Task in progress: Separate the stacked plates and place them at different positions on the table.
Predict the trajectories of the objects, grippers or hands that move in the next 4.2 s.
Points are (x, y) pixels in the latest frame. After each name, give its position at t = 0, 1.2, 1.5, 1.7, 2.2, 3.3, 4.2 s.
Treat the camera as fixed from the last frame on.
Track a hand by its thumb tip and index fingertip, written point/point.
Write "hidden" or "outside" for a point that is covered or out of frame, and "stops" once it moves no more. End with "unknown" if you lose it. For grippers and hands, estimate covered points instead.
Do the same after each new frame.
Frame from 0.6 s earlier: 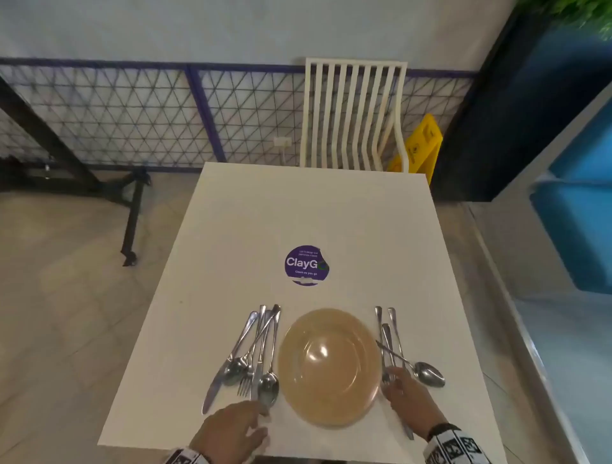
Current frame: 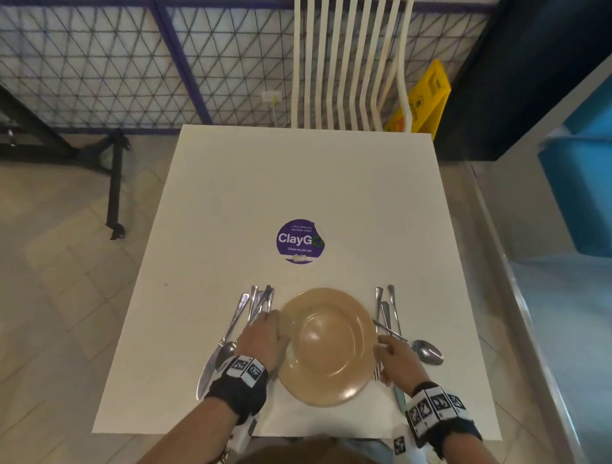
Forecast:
tan round plate: (325, 345) (197, 227) stops
tan round plate: hidden (328, 335) (334, 332) (333, 320) (339, 290) (315, 155) (319, 156)
left hand: (288, 333)/(280, 316) (161, 259)/(161, 247) (161, 261)/(163, 253) (157, 264)/(152, 263) (301, 293)/(293, 272) (290, 181)/(292, 179) (233, 333)/(240, 330)
right hand: (378, 347)/(369, 341) (374, 329)/(366, 331) (384, 326)/(374, 326) (380, 317)/(371, 319) (394, 297)/(382, 301) (464, 277)/(457, 274) (480, 314)/(471, 314)

